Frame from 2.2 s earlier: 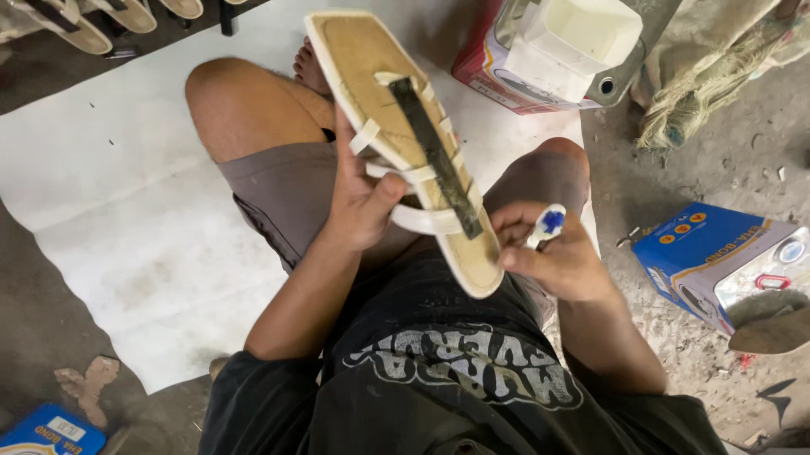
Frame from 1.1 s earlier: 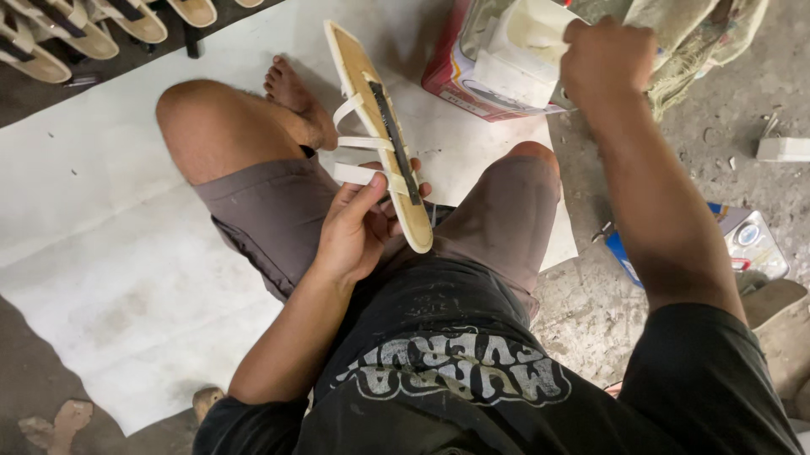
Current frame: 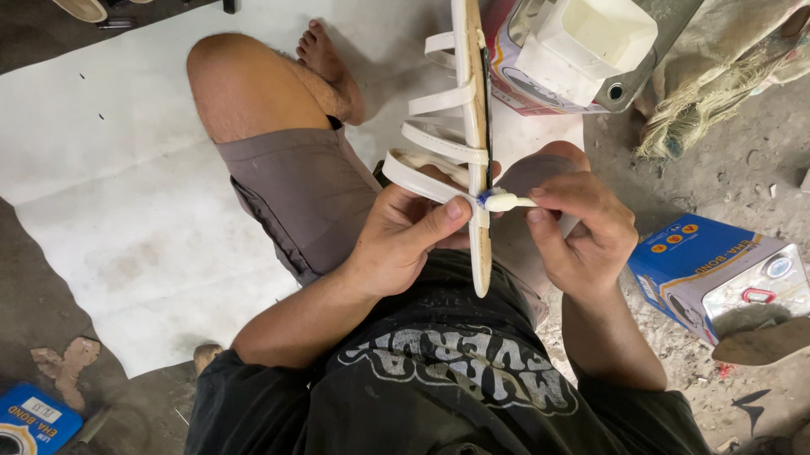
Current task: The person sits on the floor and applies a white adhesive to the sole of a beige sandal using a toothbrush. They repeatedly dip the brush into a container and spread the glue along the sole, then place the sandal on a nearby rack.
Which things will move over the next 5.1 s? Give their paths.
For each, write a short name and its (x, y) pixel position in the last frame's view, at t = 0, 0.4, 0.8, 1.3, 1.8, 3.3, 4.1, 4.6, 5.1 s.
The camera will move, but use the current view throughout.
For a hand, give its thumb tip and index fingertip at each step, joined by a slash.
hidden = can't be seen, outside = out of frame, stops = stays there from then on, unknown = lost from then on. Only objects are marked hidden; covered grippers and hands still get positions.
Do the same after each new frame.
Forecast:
beige sandal with white straps: (468, 139) (469, 138) (449, 128) (451, 130) (490, 116) (473, 128) (476, 145) (506, 185) (499, 203)
blue and white toothbrush: (529, 202) (531, 196) (526, 219) (524, 221) (552, 254) (513, 207) (523, 222) (557, 141) (557, 162)
left hand: (459, 202)/(480, 183) (462, 202)/(478, 183) (451, 196)/(461, 175) (445, 186)/(463, 165) (467, 183)/(482, 152) (462, 191)/(458, 185) (471, 192)/(465, 155) (488, 221)/(504, 141) (488, 210)/(499, 112)
right hand: (532, 204)/(541, 196) (540, 205)/(548, 197) (538, 222)/(543, 210) (534, 219)/(544, 211) (524, 198)/(555, 193) (530, 212)/(526, 196) (529, 225)/(534, 216) (567, 162)/(576, 147) (564, 168)/(570, 158)

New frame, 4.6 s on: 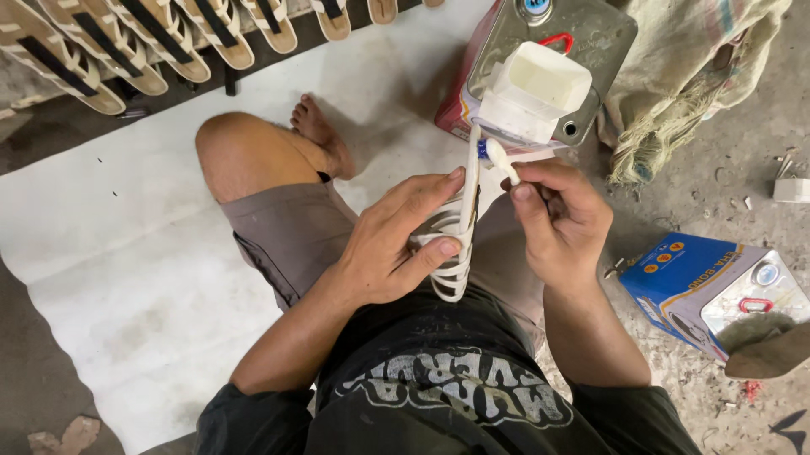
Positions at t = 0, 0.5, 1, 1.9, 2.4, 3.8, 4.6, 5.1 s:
beige sandal with white straps: (466, 212) (459, 227) (448, 222) (443, 214) (432, 229) (440, 224) (437, 219) (432, 213)
blue and white toothbrush: (510, 173) (511, 190) (502, 211) (500, 230) (576, 95) (492, 231) (499, 245) (506, 263)
left hand: (455, 245)/(458, 176) (450, 233)/(449, 154) (437, 219)/(433, 140) (433, 213)/(421, 142) (381, 185)/(415, 172) (429, 249)/(412, 161) (423, 239)/(399, 160) (418, 229)/(392, 153)
right hand: (521, 190)/(526, 177) (519, 195)/(521, 186) (511, 209)/(515, 203) (510, 222)/(515, 216) (577, 100)/(571, 89) (506, 232)/(505, 223) (514, 241)/(512, 235) (512, 253)/(515, 244)

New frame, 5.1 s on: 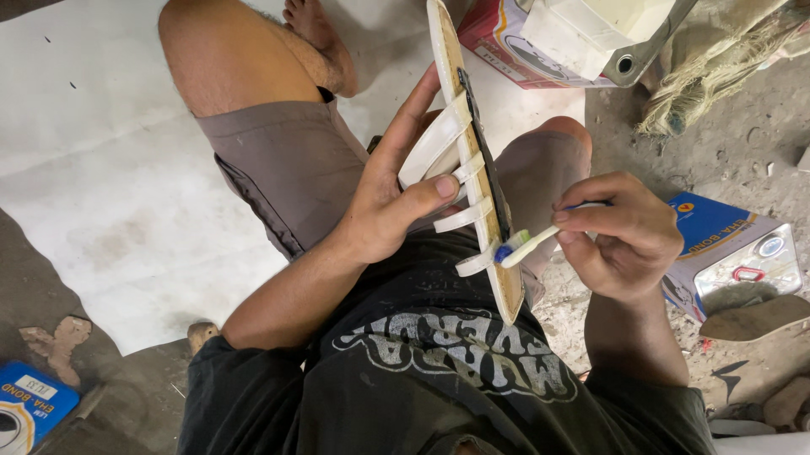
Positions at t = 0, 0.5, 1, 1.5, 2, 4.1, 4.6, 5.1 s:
beige sandal with white straps: (472, 164) (451, 137) (523, 141) (540, 167) (428, 140) hidden hidden outside
blue and white toothbrush: (547, 233) (619, 125) (760, 134) (784, 150) outside (516, 123) (506, 134) (527, 143)
left hand: (453, 184)/(429, 78) (442, 191)/(442, 101) (490, 245)/(490, 204) (517, 205)/(564, 103) (444, 174)/(398, 88) unknown
right hand: (556, 222)/(563, 213) (595, 173)/(569, 151) (645, 171)/(669, 156) (664, 198)/(692, 193) (684, 184)/(715, 185) (494, 157)/(510, 157) (493, 162)/(499, 159) (510, 171)/(514, 171)

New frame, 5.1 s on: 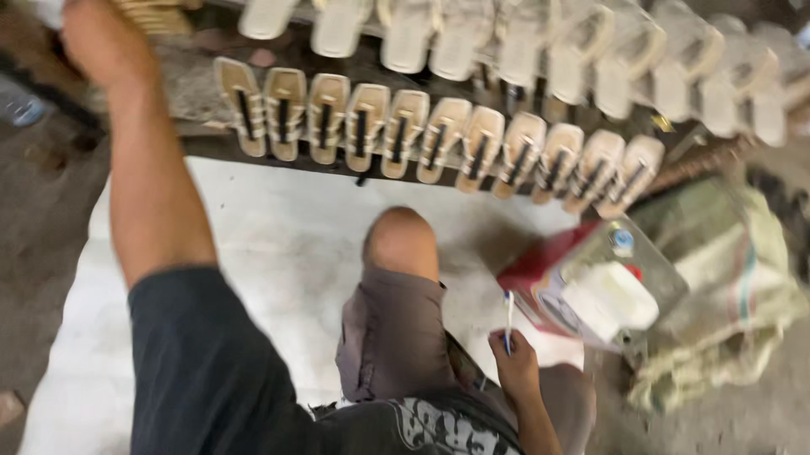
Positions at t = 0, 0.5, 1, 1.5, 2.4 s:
blue and white toothbrush: (509, 322) (574, 328) (593, 378) (635, 311) (568, 357)
beige sandal with white straps: hidden (528, 249) (545, 323) (520, 331) (554, 325)
left hand: outside (517, 342)/(514, 338) (552, 306)/(581, 291) (519, 339)/(515, 286) (544, 371)/(553, 325)
right hand: (493, 338)/(495, 339) (543, 330)/(543, 313) (556, 391)/(547, 373) (638, 326)/(645, 318) (576, 374)/(580, 360)

